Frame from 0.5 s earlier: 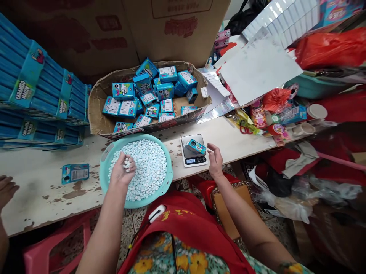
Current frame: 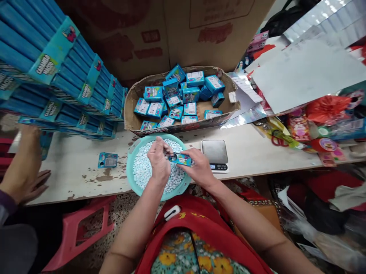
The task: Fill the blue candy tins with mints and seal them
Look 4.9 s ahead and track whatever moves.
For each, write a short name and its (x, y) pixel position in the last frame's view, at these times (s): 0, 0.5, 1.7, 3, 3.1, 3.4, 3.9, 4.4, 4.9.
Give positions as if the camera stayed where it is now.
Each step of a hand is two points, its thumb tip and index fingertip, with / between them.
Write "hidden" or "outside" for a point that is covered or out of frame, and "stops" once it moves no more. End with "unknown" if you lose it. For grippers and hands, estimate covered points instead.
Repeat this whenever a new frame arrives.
blue candy tin: (181, 159) (171, 158) (217, 146) stops
blue candy tin: (155, 109) (155, 109) (166, 119) (196, 164) (198, 167) (168, 160) (158, 159) (158, 159) (158, 155)
left hand: (158, 137)/(164, 148) (153, 138)/(158, 146) (165, 123)/(164, 115) (152, 150)/(153, 152) (151, 149)/(152, 151) (133, 143)/(136, 149) (131, 140)/(136, 145) (133, 139)/(138, 145) (136, 137)/(139, 143)
right hand: (179, 164)/(180, 153) (168, 162)/(168, 153) (214, 154)/(225, 143) unknown

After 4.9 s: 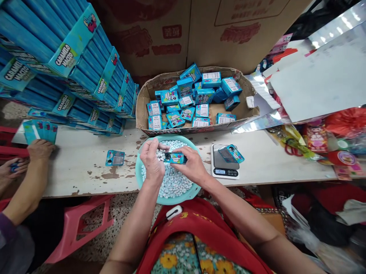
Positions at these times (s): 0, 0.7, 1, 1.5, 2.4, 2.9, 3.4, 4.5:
blue candy tin: (175, 158) (176, 158) (182, 158) (204, 160) (178, 167) (178, 164) (173, 164) (281, 193)
left hand: (157, 139)/(159, 145) (159, 139)/(166, 142) (152, 139)/(160, 141) (185, 154)/(183, 154) (158, 145)/(160, 150) (165, 143)/(164, 147) (165, 143)/(160, 145) (176, 152)/(174, 152)
right hand: (172, 164)/(171, 154) (174, 163)/(174, 153) (181, 163)/(182, 153) (199, 163)/(204, 153) (174, 170)/(176, 160) (175, 168)/(176, 159) (172, 168)/(173, 159) (283, 193)/(288, 188)

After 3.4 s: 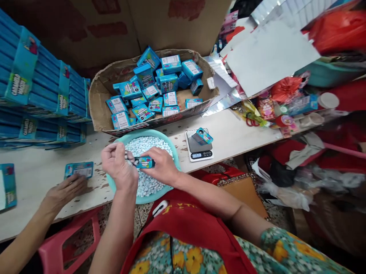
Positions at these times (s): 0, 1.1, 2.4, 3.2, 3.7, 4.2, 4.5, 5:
blue candy tin: (202, 136) (202, 136) (202, 136) (148, 151) (86, 169) stops
blue candy tin: (144, 162) (244, 162) (236, 160) (205, 138) (203, 138) (205, 138) (193, 142) (163, 154)
left hand: (124, 143)/(121, 147) (147, 149)/(144, 149) (196, 140)/(200, 130) unknown
right hand: (141, 167)/(141, 158) (244, 163)/(248, 157) (237, 160)/(240, 155) (204, 140)/(210, 132) (226, 144)/(228, 140) (208, 141)/(214, 132) (188, 146)/(192, 137) (160, 159)/(160, 149)

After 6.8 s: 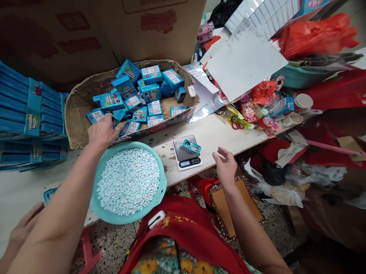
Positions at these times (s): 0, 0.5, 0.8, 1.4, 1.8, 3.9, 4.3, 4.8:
blue candy tin: (116, 122) (199, 154) (231, 153) (228, 152) (238, 157) (178, 157) (151, 167) (160, 170)
left hand: (124, 127)/(119, 118) (182, 160)/(180, 141) (137, 172)/(137, 171) (152, 162)/(151, 163) (188, 142)/(191, 144) (68, 186)/(43, 182) (148, 177)/(141, 160) (119, 183)/(108, 181)
right hand: (215, 153)/(219, 149) (203, 160)/(206, 150) (234, 157)/(237, 153) (231, 155)/(234, 151) (243, 159)/(244, 156) (180, 151)/(179, 148) (155, 175)/(158, 161) (159, 172)/(161, 162)

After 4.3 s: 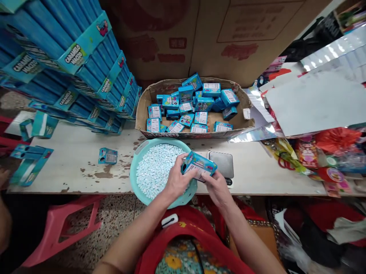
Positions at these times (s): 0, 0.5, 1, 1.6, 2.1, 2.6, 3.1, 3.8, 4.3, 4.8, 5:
blue candy tin: (200, 166) (205, 172) (193, 166) (174, 172) (174, 169) (173, 164) (174, 164) (184, 164) (174, 169) (177, 167) (176, 166)
left hand: (200, 173)/(195, 156) (158, 168)/(149, 163) (160, 154)/(162, 157) (158, 152)/(157, 154) (160, 145)/(161, 150) (159, 145)/(161, 149) (164, 144)/(165, 149) (174, 160)/(173, 159) (156, 147)/(158, 152) (160, 143)/(163, 151) (161, 143)/(165, 151)
right hand: (203, 174)/(205, 163) (206, 173)/(206, 165) (190, 171)/(192, 162) (172, 178)/(172, 168) (171, 172)/(173, 162) (169, 170)/(172, 161) (169, 168)/(172, 159) (182, 168)/(186, 159) (171, 172)/(173, 163) (172, 171)/(176, 162) (173, 170)/(176, 161)

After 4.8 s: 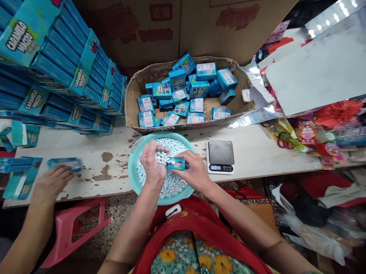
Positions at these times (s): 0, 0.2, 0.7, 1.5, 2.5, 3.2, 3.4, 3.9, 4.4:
blue candy tin: (176, 164) (176, 163) (175, 163) (186, 156) (229, 149) stops
blue candy tin: (170, 119) (170, 119) (170, 119) (170, 119) (191, 144) (183, 159) (190, 160) (197, 170) (191, 166)
left hand: (154, 142)/(159, 150) (155, 141)/(161, 149) (158, 139)/(163, 150) (168, 150)/(164, 151) (189, 144)/(187, 136) (180, 160)/(182, 159) (188, 167)/(189, 165) (167, 152)/(159, 150) (163, 149)/(163, 151)
right hand: (172, 169)/(174, 159) (172, 167)/(174, 157) (173, 165)/(174, 156) (187, 161)/(190, 149) (224, 166)/(225, 151) (197, 177)/(202, 154) (187, 176)/(194, 161) (196, 177)/(200, 167) (188, 172)/(192, 161)

